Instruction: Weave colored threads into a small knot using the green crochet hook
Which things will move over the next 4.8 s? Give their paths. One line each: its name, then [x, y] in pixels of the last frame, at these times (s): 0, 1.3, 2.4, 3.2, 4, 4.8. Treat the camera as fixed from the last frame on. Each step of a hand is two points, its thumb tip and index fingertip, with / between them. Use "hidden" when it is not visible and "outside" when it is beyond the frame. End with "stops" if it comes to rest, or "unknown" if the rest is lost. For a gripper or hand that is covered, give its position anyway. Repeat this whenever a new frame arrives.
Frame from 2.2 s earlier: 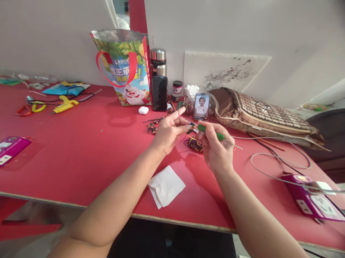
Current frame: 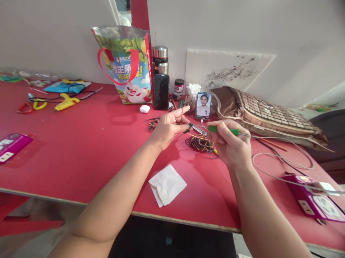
green crochet hook: [223, 130] [212, 130] [218, 129] [216, 130] [213, 131] [213, 128]
small knot of colored threads: [189, 127] [195, 126] [197, 124] [198, 126] [197, 129] [202, 131]
left hand: [194, 126]/[194, 108] [201, 127]/[195, 104] [198, 121]/[195, 105] [200, 123]/[197, 102] [204, 130]/[193, 101] [204, 129]/[200, 107]
right hand: [218, 122]/[210, 124] [205, 125]/[201, 122] [214, 120]/[207, 118] [212, 121]/[204, 122] [208, 122]/[200, 123] [216, 116]/[205, 127]

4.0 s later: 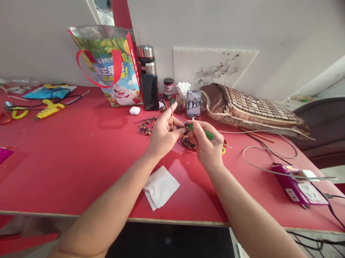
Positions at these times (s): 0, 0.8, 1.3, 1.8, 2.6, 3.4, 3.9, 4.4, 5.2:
green crochet hook: [201, 131] [200, 128] [204, 131] [207, 132] [211, 130] [207, 132] [196, 141] [200, 140] [206, 137]
small knot of colored threads: [187, 129] [191, 131] [192, 134] [193, 136] [188, 133] [188, 130] [183, 129] [180, 127] [178, 130]
left hand: [192, 130]/[180, 102] [191, 129]/[188, 107] [193, 134]/[191, 109] [193, 136]/[194, 109] [189, 134]/[192, 109] [189, 126]/[182, 108] [189, 123]/[179, 104] [183, 126]/[182, 99] [177, 130]/[186, 101]
right hand: [195, 122]/[188, 123] [203, 116]/[193, 128] [202, 115]/[196, 128] [205, 114]/[199, 131] [211, 114]/[201, 128] [206, 115]/[193, 126] [186, 136]/[182, 124] [188, 131]/[182, 128] [193, 128]/[187, 134]

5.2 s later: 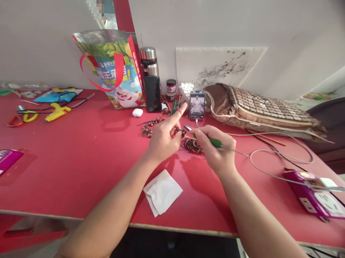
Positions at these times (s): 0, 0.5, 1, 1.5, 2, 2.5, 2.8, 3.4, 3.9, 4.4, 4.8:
green crochet hook: [210, 141] [216, 134] [213, 135] [206, 133] [209, 134] [205, 130] [212, 134] [213, 140] [214, 139] [214, 136] [212, 139]
small knot of colored threads: [181, 133] [184, 137] [194, 137] [191, 130] [191, 131] [192, 129] [198, 131] [191, 135] [192, 134] [193, 132] [189, 132]
left hand: [180, 133]/[189, 103] [186, 140]/[196, 109] [195, 135]/[195, 109] [196, 131]/[188, 109] [193, 127]/[189, 109] [193, 126]/[188, 108] [200, 132]/[191, 102] [199, 133]/[193, 105] [196, 134]/[192, 105] [195, 132]/[190, 106] [190, 124]/[186, 101]
right hand: [196, 132]/[190, 138] [206, 125]/[200, 133] [206, 125]/[197, 131] [204, 122]/[195, 122] [204, 123]/[194, 124] [205, 117]/[197, 123] [208, 124]/[200, 125] [204, 141]/[199, 133] [203, 131]/[193, 128] [209, 125]/[196, 126] [204, 131]/[194, 128]

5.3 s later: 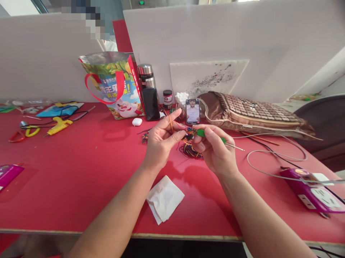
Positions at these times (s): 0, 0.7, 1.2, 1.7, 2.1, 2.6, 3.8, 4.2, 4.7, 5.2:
green crochet hook: [210, 136] [205, 138] [203, 142] [205, 140] [210, 140] [215, 140] [204, 137] [204, 137] [198, 139] [200, 138]
small knot of colored threads: [189, 134] [188, 137] [190, 137] [188, 137] [185, 136] [182, 138] [191, 141] [190, 133] [182, 133] [184, 133]
left hand: [188, 131]/[182, 110] [193, 137]/[185, 112] [197, 138]/[187, 116] [190, 137]/[183, 115] [188, 135]/[183, 113] [185, 138]/[186, 113] [193, 140]/[192, 116] [194, 134]/[185, 114] [189, 132]/[179, 111] [188, 132]/[176, 108]
right hand: [205, 128]/[196, 128] [200, 128]/[191, 129] [196, 134]/[188, 131] [201, 130]/[191, 130] [205, 129]/[195, 131] [207, 130]/[199, 134] [204, 125]/[195, 130] [201, 126]/[193, 126] [193, 136]/[185, 129] [195, 134]/[188, 127]

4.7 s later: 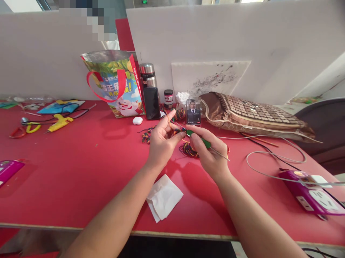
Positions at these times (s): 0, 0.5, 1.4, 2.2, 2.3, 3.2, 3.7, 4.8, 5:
green crochet hook: [198, 139] [199, 138] [202, 136] [192, 139] [191, 133] [194, 133] [207, 137] stops
small knot of colored threads: [182, 133] [183, 133] [184, 133] [173, 130] [177, 131] [181, 134] [189, 145] [182, 141] [181, 139]
left hand: [189, 132]/[180, 111] [188, 132]/[176, 108] [185, 128]/[176, 105] [175, 124]/[164, 107] [178, 126]/[167, 108] [182, 131]/[175, 110] [189, 146]/[193, 117] [184, 139]/[180, 117] [183, 137]/[177, 118]
right hand: [192, 135]/[185, 128] [195, 133]/[188, 126] [199, 132]/[191, 129] [181, 131]/[171, 125] [189, 127]/[178, 124] [199, 122]/[186, 126] [210, 117]/[199, 138] [210, 117]/[197, 134] [209, 117]/[195, 133]

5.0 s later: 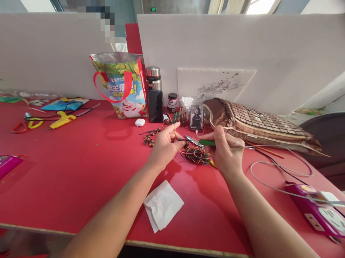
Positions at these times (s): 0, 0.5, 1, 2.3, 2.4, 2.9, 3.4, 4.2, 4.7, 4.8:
green crochet hook: [212, 143] [215, 142] [215, 141] [208, 141] [210, 141] [211, 141] [212, 143] [200, 151] stops
small knot of colored threads: [185, 144] [186, 145] [186, 145] [190, 140] [190, 139] [187, 137] [184, 139] [179, 138] stops
left hand: [187, 142]/[181, 122] [188, 143]/[185, 121] [187, 143]/[184, 122] [192, 138]/[180, 109] [191, 137]/[179, 110] [188, 135]/[173, 108] [184, 126]/[182, 114] [179, 128]/[175, 120] [179, 125]/[174, 118] [178, 125]/[174, 118]
right hand: [217, 124]/[200, 139] [218, 121]/[203, 138] [218, 123]/[205, 137] [204, 133]/[193, 133] [206, 132]/[195, 133] [207, 131]/[196, 133] [206, 133]/[195, 135] [190, 147]/[181, 139] stops

